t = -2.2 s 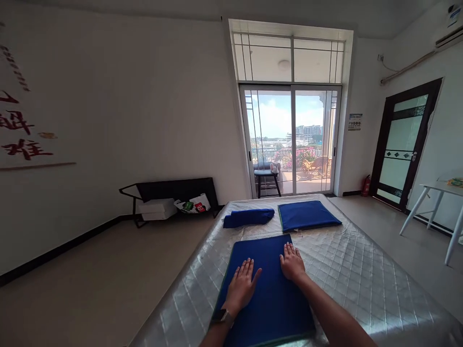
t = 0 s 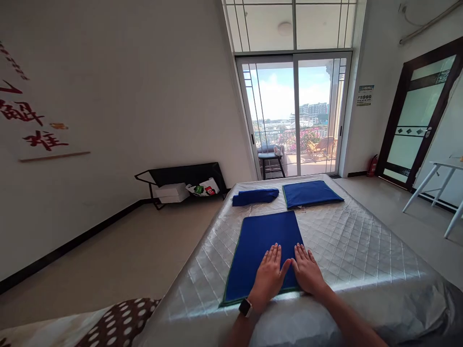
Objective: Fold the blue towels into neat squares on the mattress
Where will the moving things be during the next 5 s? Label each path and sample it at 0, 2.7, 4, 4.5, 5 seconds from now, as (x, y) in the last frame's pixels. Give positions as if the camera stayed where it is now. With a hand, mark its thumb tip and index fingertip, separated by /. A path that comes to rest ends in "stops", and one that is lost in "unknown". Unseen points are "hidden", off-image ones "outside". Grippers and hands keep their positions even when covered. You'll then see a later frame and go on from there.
folded blue towel with green trim: (265, 251) (299, 244) (303, 158) (308, 193) (308, 194)
left hand: (285, 260)/(280, 246) (245, 269)/(257, 268) (271, 154)/(273, 154) (284, 208)/(288, 207) (286, 209)/(288, 207)
right hand: (292, 258)/(293, 245) (349, 215)/(346, 213) (336, 148)/(335, 147) (339, 198)/(335, 199) (341, 200)/(337, 200)

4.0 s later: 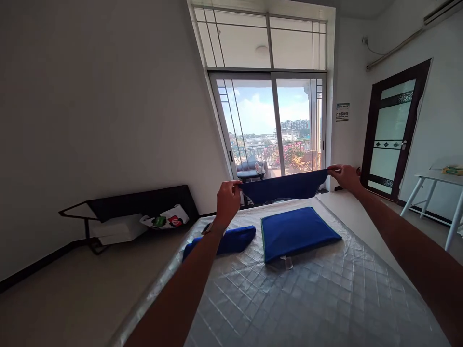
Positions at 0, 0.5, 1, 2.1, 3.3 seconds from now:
folded blue towel with green trim: (285, 186) (296, 229) stops
left hand: (237, 186)/(242, 184) (263, 259)/(269, 255) (266, 259)/(270, 255) (268, 259)/(270, 260) (272, 263)/(276, 251)
right hand: (328, 171)/(326, 170) (337, 235)/(332, 235) (339, 236)/(334, 235) (339, 236)/(335, 233) (320, 249)/(314, 236)

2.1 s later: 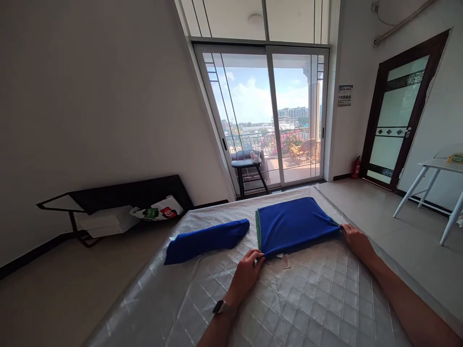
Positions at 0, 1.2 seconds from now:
left hand: (262, 256)/(265, 257) (267, 260)/(271, 247)
right hand: (342, 229)/(337, 226) (321, 244)/(314, 230)

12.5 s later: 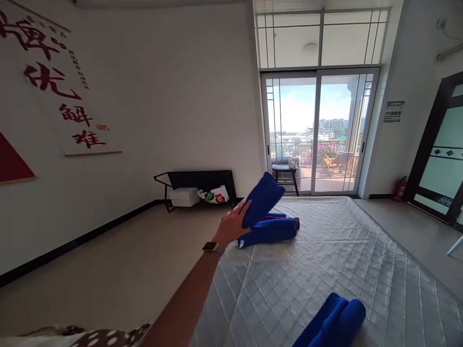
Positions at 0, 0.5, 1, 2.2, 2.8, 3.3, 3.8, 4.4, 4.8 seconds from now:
loosely rolled blue towel: (262, 200) (267, 224) stops
blue towel with white tag: (331, 325) (331, 325) (331, 325) outside outside outside (315, 333) (301, 308) (305, 327)
left hand: (242, 220)/(237, 197) (249, 223)/(256, 211) (278, 301)/(282, 302) outside outside outside (195, 240)/(189, 237) (185, 344)/(188, 343) outside

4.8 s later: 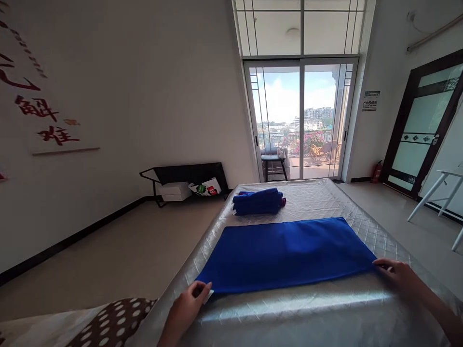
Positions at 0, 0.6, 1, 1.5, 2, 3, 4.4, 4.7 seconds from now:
left hand: (213, 281)/(208, 293) (239, 234)/(238, 230) (235, 237)/(230, 230) (235, 232)/(231, 228) (239, 234)/(235, 227) stops
right hand: (373, 265)/(371, 268) (321, 223)/(318, 219) (325, 225)/(325, 219) (328, 225)/(327, 218) (254, 240)/(253, 229) (337, 222)/(340, 217) (337, 220)/(338, 215) (273, 231)/(274, 223)

